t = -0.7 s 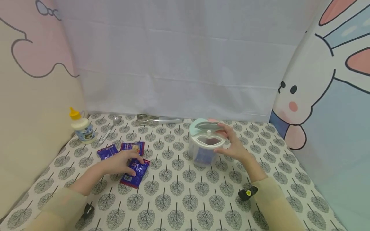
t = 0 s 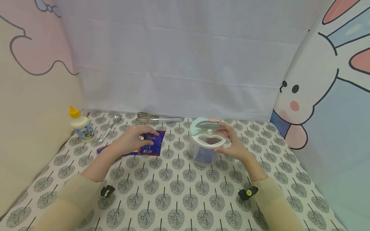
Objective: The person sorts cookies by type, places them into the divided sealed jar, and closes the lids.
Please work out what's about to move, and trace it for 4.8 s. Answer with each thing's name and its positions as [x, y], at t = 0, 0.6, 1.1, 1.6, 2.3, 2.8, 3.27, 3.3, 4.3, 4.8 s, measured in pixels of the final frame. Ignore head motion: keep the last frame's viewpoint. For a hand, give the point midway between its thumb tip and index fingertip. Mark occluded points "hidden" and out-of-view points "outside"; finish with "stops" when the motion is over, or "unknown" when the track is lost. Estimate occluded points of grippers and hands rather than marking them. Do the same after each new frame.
purple cookie packet: [151, 143] [187, 120] [212, 129] [213, 140] hidden hidden hidden hidden hidden hidden
purple cookie packet: [133, 151] [133, 151] [133, 151] [133, 151] [133, 151] [133, 151] [133, 148] [133, 148] [154, 133] [185, 122]
left hand: [155, 140] [186, 118] [211, 127] [211, 145] [175, 136] [142, 139] [137, 144] [137, 144] [157, 126] [184, 118]

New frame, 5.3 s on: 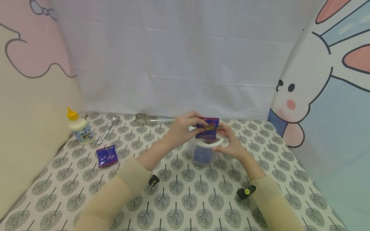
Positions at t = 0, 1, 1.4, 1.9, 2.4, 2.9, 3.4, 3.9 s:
purple cookie packet: [207, 128] [208, 139] stops
purple cookie packet: [107, 157] [107, 157] [107, 157] [107, 157] [107, 156] [110, 155] [131, 137] [166, 120]
left hand: [204, 127] [202, 145] [192, 144] [141, 141] [111, 150] [114, 149] [132, 136] [168, 119]

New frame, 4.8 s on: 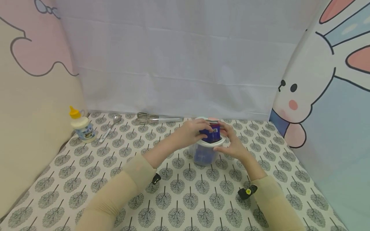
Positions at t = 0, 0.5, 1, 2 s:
gray flip lid of the divided jar: [212, 122] [212, 122] [212, 122] [209, 135]
left hand: [209, 134] [207, 135] [209, 142] [203, 138]

